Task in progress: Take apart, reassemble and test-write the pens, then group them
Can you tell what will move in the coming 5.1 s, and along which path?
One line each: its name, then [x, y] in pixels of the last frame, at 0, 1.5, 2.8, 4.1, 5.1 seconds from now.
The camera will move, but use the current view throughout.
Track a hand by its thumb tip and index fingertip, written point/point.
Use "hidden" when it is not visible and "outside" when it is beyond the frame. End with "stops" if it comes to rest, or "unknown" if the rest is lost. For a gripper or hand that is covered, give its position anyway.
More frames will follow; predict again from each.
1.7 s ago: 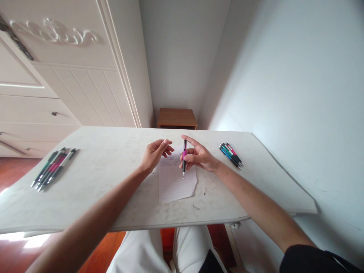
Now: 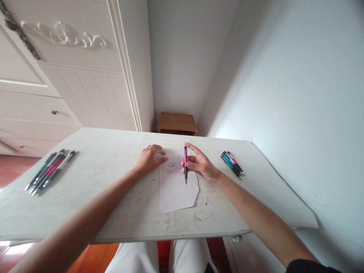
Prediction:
magenta pen with black grip: [185, 165] [185, 168] [186, 157] [177, 172] [178, 171]
right hand: [188, 165]/[185, 144] [187, 170]/[183, 146] [183, 155]/[187, 156] [169, 174]/[168, 177] [170, 173]/[171, 176]

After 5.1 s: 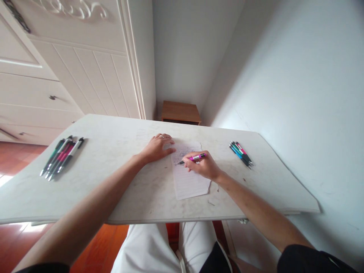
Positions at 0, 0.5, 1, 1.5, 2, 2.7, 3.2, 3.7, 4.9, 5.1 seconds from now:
magenta pen with black grip: [191, 159] [192, 160] [192, 160] [193, 159] [194, 158] [193, 159] [192, 160] [192, 157] [198, 149] [198, 151]
right hand: [183, 161]/[183, 164] [184, 161]/[184, 165] [185, 161]/[185, 166] [185, 161]/[185, 166] [186, 161]/[186, 166] [184, 161]/[183, 165] [183, 161]/[183, 165] [183, 160]/[183, 164] [196, 145]/[201, 127] [195, 145]/[198, 130]

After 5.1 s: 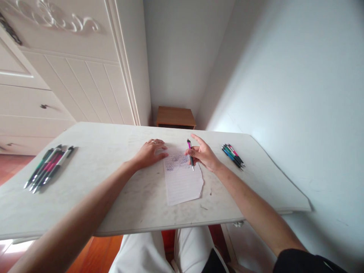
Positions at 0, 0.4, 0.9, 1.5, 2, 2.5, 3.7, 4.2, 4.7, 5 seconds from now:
magenta pen with black grip: [191, 155] [200, 155] [223, 159] stops
right hand: [186, 150]/[191, 134] [194, 151]/[194, 143] [216, 156]/[220, 156] [224, 147]/[231, 144] [222, 153]/[228, 153] [225, 152]/[227, 151] [220, 158]/[227, 150] [222, 150]/[229, 146] unknown

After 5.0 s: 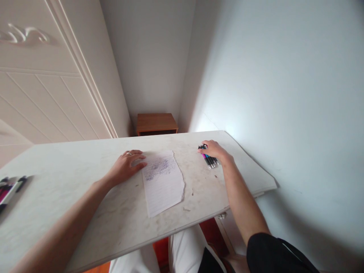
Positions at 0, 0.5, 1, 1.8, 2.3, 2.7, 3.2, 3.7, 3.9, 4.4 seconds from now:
white pen with black grip: [11, 194] [11, 194] [11, 194] [11, 194] [11, 194] [11, 194] [11, 194] [3, 202] [4, 203] [28, 193]
left hand: [147, 163]/[145, 158] [147, 163]/[146, 158] [147, 163]/[146, 158] [147, 163]/[146, 159] [146, 162]/[146, 157] [139, 159]/[140, 156] [9, 201]/[13, 198] [7, 207]/[12, 211] [8, 208]/[11, 213] [40, 187]/[44, 185]
right hand: [198, 151]/[202, 146] [199, 150]/[204, 147] [199, 150]/[204, 149] [201, 147]/[206, 143] [200, 135]/[196, 137] [177, 154]/[174, 156] [175, 157]/[172, 160] stops

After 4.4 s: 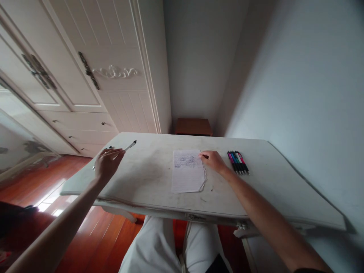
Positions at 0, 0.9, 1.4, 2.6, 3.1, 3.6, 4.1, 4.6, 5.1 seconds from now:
white pen with black grip: [121, 153] [187, 150] [181, 150] [189, 148] stops
left hand: [124, 152]/[125, 153] [191, 154]/[189, 157] [186, 153]/[186, 153] [183, 149]/[182, 147] [182, 149]/[181, 148] [180, 148]/[180, 153] [183, 150]/[181, 145] [179, 145]/[180, 154] [181, 147]/[180, 156]
right hand: [201, 156]/[198, 158] [189, 162]/[185, 152] [193, 154]/[193, 153] [203, 146]/[204, 154] stops

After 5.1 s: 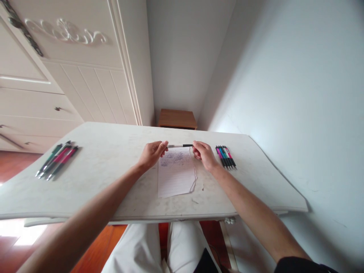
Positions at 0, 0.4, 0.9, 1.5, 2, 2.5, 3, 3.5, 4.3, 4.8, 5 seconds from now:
left hand: [168, 142]/[166, 153] [169, 144]/[167, 139] [167, 140]/[164, 152] [161, 140]/[161, 146] [164, 142]/[165, 143] [166, 144]/[166, 143] [168, 145]/[168, 144] [169, 146]/[169, 143] [170, 146]/[168, 151] [173, 151]/[168, 137] [173, 147]/[168, 153]
right hand: [193, 141]/[195, 151] [193, 142]/[195, 150] [193, 141]/[195, 150] [193, 145]/[192, 147] [199, 148]/[192, 147] [198, 148]/[193, 144] [188, 150]/[185, 145] [187, 148]/[186, 153] [188, 147]/[188, 156] stops

